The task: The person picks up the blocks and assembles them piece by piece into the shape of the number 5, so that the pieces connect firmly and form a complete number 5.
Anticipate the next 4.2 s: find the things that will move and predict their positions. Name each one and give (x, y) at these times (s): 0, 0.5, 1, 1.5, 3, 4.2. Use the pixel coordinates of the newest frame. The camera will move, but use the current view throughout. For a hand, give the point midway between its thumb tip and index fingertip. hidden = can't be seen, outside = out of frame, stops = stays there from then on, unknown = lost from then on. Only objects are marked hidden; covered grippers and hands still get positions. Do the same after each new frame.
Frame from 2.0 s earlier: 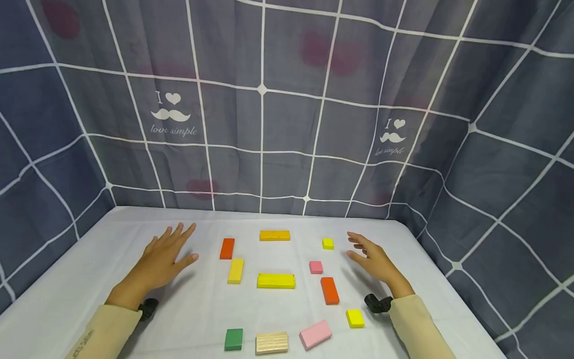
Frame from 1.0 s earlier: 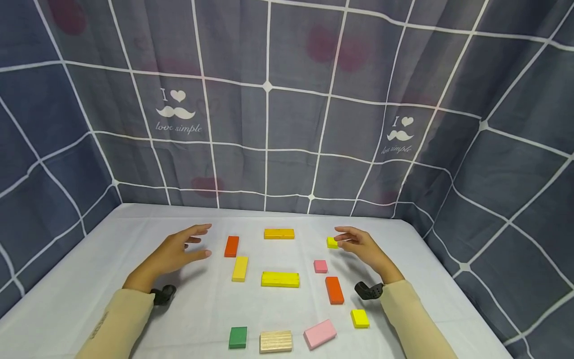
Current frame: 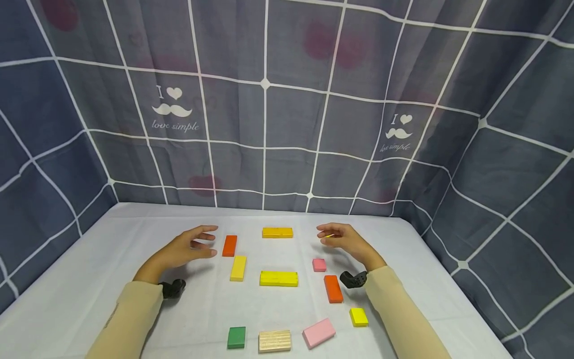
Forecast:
red-orange rectangular block: (230, 245) (230, 245) (230, 245) (230, 245) (233, 243) (250, 243)
left hand: (213, 243) (217, 243) (220, 244) (221, 247) (224, 246) (243, 246)
right hand: (318, 236) (310, 232) (302, 226) (296, 226) (287, 235) (288, 239)

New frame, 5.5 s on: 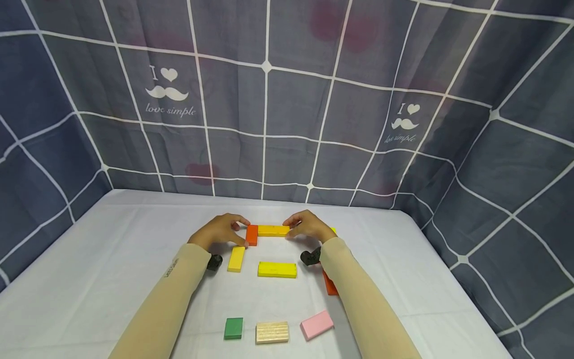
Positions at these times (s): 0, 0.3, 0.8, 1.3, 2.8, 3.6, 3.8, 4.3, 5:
small yellow square block: (334, 230) (334, 230) hidden hidden (331, 233) (327, 233) (322, 233) (314, 232) (303, 232)
left hand: (245, 238) (244, 235) (236, 236) (232, 253) (228, 262) stops
right hand: (283, 233) (283, 231) (288, 224) (297, 221) (333, 232) (328, 236) (324, 235) (315, 235) (305, 235)

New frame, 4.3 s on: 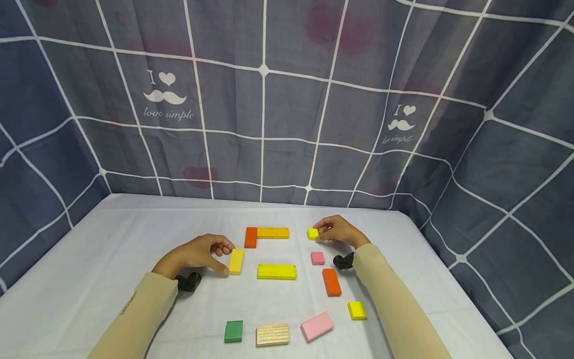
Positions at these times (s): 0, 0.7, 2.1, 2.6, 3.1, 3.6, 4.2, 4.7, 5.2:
small yellow square block: (313, 233) (302, 233) (294, 232) stops
pale yellow rectangular block: (236, 261) (236, 261) (236, 261) (236, 261) (236, 261) (236, 261) (239, 261) (245, 259) (249, 258)
left hand: (227, 266) (227, 266) (227, 266) (228, 266) (227, 266) (227, 266) (230, 266) (235, 264) (239, 262)
right hand: (314, 236) (304, 236) (294, 235) (294, 232) (281, 251) (281, 265) (285, 275) (287, 273) (288, 271)

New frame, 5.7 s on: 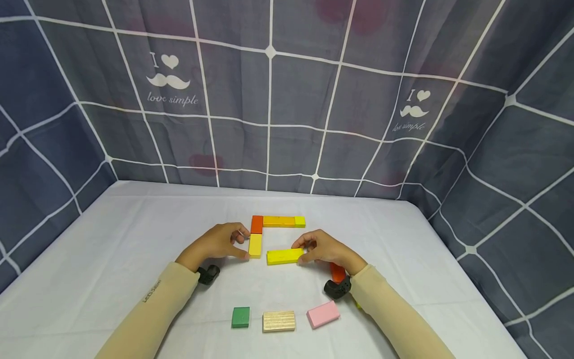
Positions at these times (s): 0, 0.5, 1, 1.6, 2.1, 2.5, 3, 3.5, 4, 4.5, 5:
left hand: (245, 251) (245, 251) (245, 251) (245, 252) (245, 252) (245, 252) (243, 252) (241, 253) (244, 281) (240, 312) (233, 325)
right hand: (293, 259) (290, 253) (289, 249) (287, 249) (288, 249) (287, 249) (293, 245) (310, 239) (328, 240) (332, 245) (331, 248)

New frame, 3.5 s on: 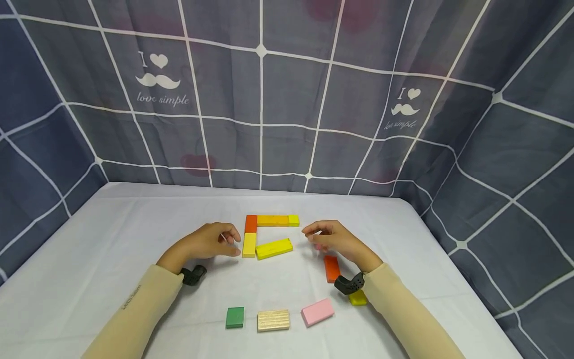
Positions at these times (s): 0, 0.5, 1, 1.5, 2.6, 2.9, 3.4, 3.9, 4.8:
small pink square block: (320, 246) (320, 246) (320, 246) (321, 243) (311, 243) (308, 244) (302, 247) stops
left hand: (235, 253) (237, 281) (233, 312) (226, 326) stops
right hand: (304, 238) (322, 238) (326, 243) (325, 247) (315, 247) (311, 248) (306, 251) (303, 252) (307, 246)

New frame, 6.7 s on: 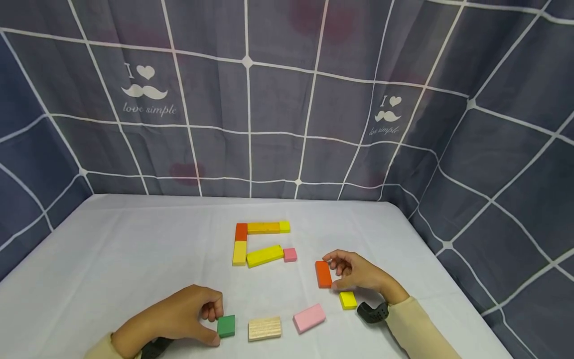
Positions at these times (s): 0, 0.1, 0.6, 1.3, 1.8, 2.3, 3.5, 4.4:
red-orange rectangular block: (324, 274) (323, 275) (323, 274) (318, 277) (309, 278) (302, 278) (294, 275) (294, 274)
right hand: (326, 277) (327, 277) (326, 279) (321, 281) (312, 282) (304, 281) (296, 279) (296, 277)

